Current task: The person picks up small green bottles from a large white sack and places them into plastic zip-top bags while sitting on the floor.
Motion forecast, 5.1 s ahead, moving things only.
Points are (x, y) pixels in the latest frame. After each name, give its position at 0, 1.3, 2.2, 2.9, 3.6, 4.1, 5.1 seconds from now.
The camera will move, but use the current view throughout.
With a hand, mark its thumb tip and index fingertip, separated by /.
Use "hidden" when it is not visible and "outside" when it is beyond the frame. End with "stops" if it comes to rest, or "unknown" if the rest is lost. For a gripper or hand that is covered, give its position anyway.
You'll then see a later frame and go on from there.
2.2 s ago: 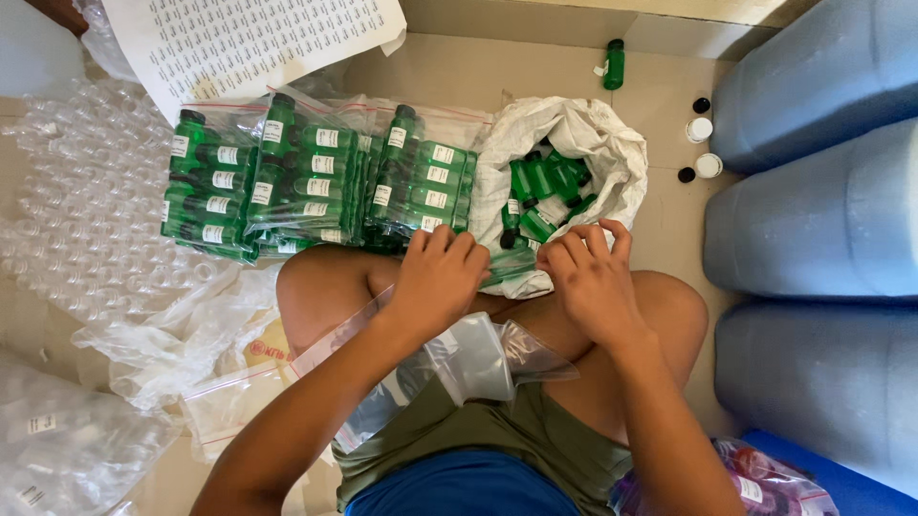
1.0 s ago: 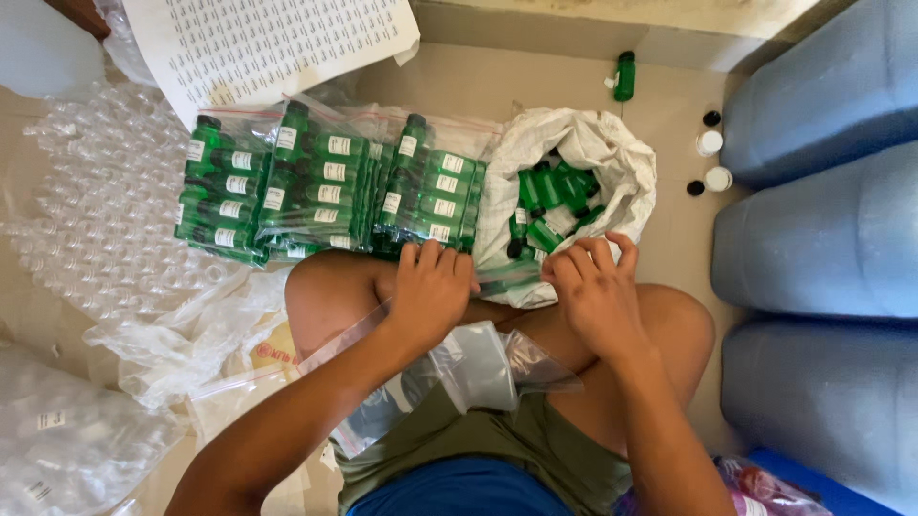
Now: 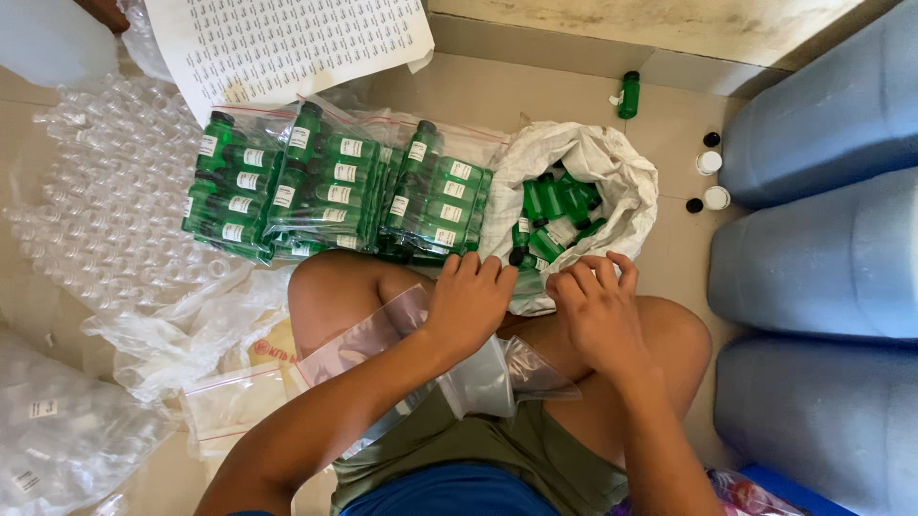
zip bag filled with green bottles: (522, 291) (508, 293) (511, 274) (479, 227) (440, 223) (426, 191) (423, 197)
left hand: (505, 276)/(498, 286) (469, 292)/(452, 294) (463, 237)/(462, 217) (425, 311)/(410, 258) (436, 274)/(433, 263) (402, 254)/(409, 249) (503, 300)/(491, 310)
right hand: (554, 290)/(555, 291) (551, 299)/(561, 305) (558, 280)/(552, 251) (490, 222)/(506, 205) (479, 251)/(476, 233) (446, 213)/(475, 202) (507, 264)/(525, 222)

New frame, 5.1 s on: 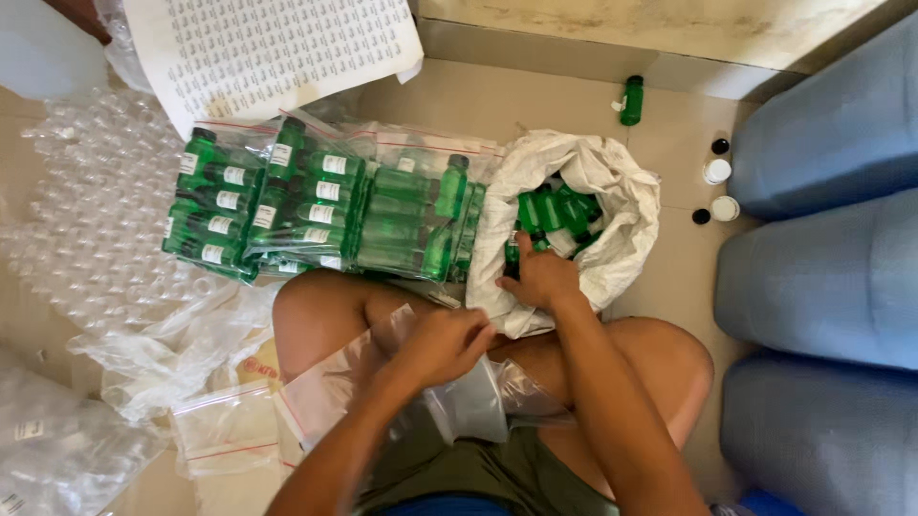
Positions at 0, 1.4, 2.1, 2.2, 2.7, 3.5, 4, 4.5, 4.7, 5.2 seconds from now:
left hand: (493, 329)/(481, 339) (511, 323)/(497, 331) stops
right hand: (501, 285)/(521, 240) (533, 237)/(546, 253) (528, 246)/(537, 245) (529, 247)/(538, 247) stops

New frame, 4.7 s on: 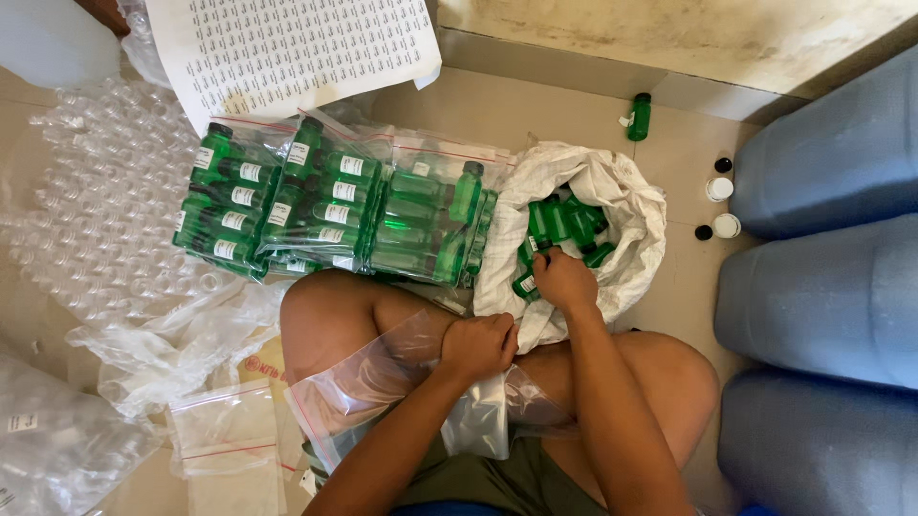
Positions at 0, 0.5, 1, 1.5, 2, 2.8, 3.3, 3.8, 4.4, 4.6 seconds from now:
left hand: (515, 329)/(502, 337) (515, 330)/(502, 337) (516, 328)/(503, 337) (517, 329)/(503, 337) (517, 329)/(502, 337) (515, 329)/(502, 337) (516, 330)/(502, 336) (516, 330)/(503, 337) (553, 358)/(547, 367) (581, 420)/(547, 425)

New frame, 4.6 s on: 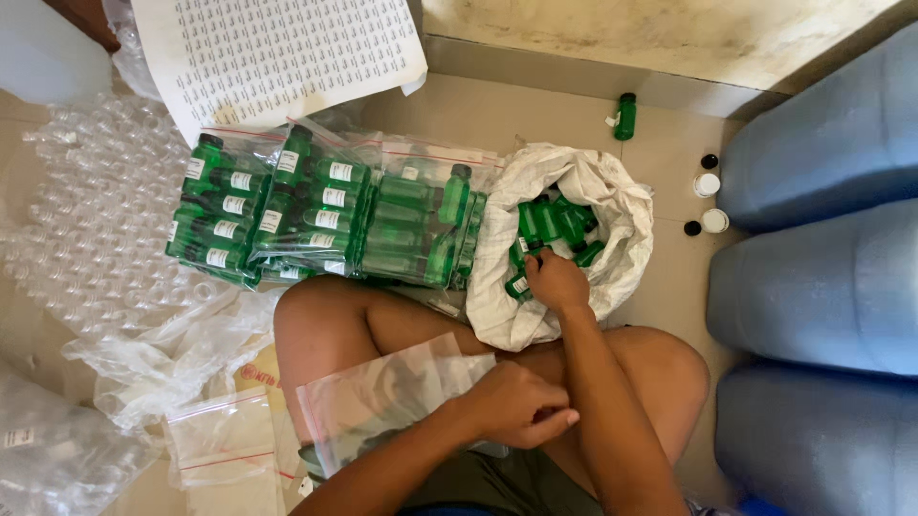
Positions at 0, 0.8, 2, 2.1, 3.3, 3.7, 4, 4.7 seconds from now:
clear zip-top bag: (380, 401) (380, 401) (383, 418) (385, 414) (474, 358) (490, 344) (527, 337) (482, 339)
left hand: (572, 415)/(540, 421) (538, 376)/(516, 394) outside/(524, 514) outside/(526, 513) (458, 377)/(475, 364) (473, 343)/(471, 338) (458, 339)/(475, 330) (447, 362)/(438, 386)
right hand: (528, 257)/(539, 273) (528, 259)/(540, 276) (402, 444)/(404, 386) (402, 441)/(407, 387) (525, 319)/(516, 324) (573, 365)/(571, 297) (549, 342)/(539, 337) (547, 333)/(597, 312)

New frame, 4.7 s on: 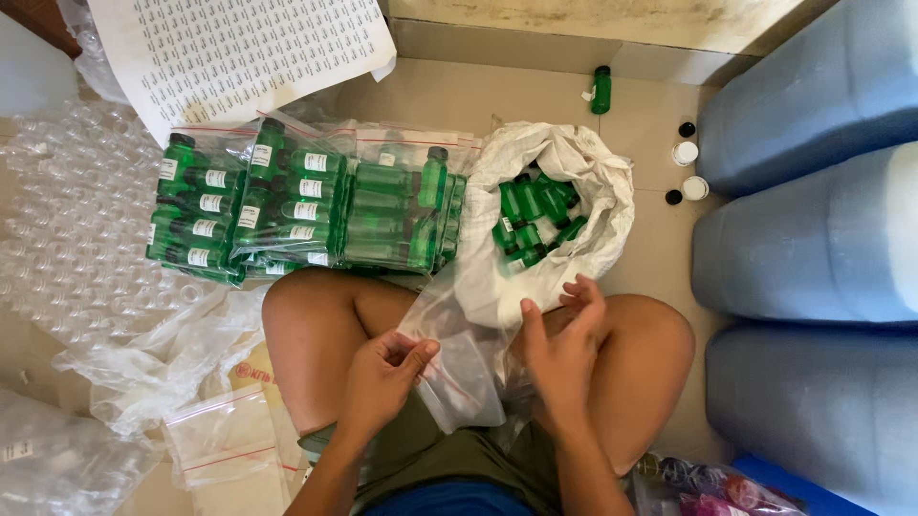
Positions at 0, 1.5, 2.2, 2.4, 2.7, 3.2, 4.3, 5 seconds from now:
clear zip-top bag: (462, 312) (467, 333) (470, 339) (471, 344) (471, 346) (483, 345) (483, 322) (437, 333)
left hand: (435, 342)/(428, 365) (454, 349)/(449, 360) (454, 362)/(450, 367) (452, 361)/(446, 374) (454, 366)/(456, 373) (473, 360)/(465, 371) (425, 332)/(411, 345) (401, 351)/(400, 367)
right hand: (530, 305)/(579, 281) (502, 368)/(490, 350) (455, 371)/(456, 378) (458, 373)/(457, 385) (471, 370)/(470, 388) (486, 358)/(483, 372) (536, 329)/(546, 324) (531, 235)/(514, 233)

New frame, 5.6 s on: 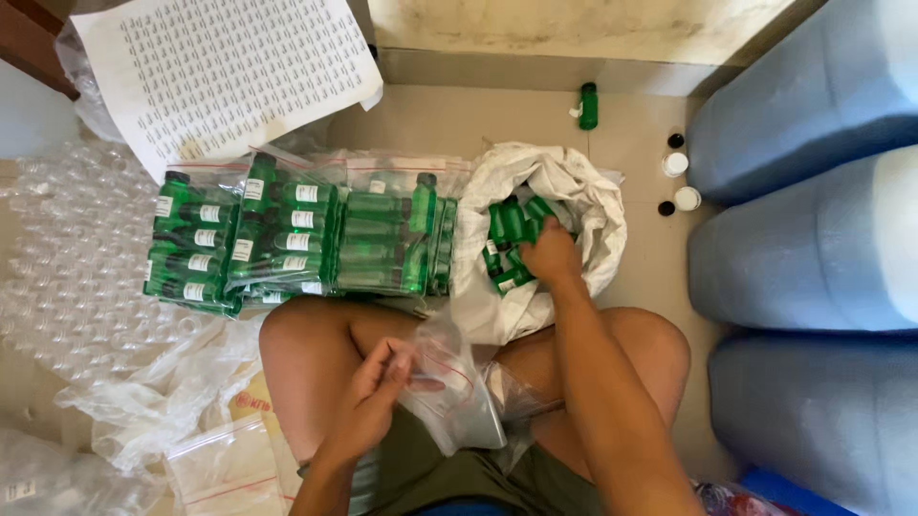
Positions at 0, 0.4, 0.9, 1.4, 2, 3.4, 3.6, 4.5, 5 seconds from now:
clear zip-top bag: (445, 365) (463, 310) (489, 304) (494, 301) (515, 363) (408, 349) (430, 333) (457, 348) (488, 358)
small green bottle: (534, 234) (555, 296) (505, 308) (496, 314) (520, 343) (517, 262) stops
small green bottle: (498, 222) (498, 222) (498, 222) (498, 222) (498, 222) (522, 207) (542, 294) (484, 323) (507, 334)
left hand: (405, 360)/(414, 369) (454, 315)/(435, 299) (530, 365)/(537, 345) (552, 390)/(570, 356) (497, 355)/(439, 263) (352, 364)/(381, 331) (378, 333)/(394, 311) (423, 307)/(430, 302) (455, 299)/(460, 292)
right hand: (524, 244)/(545, 228) (580, 310)/(580, 277) (542, 333)/(543, 307) (533, 369)/(517, 325) (562, 365)/(540, 340) (511, 219)/(515, 204) (544, 309)/(524, 278) (513, 360)/(487, 325) (538, 370)/(513, 324)

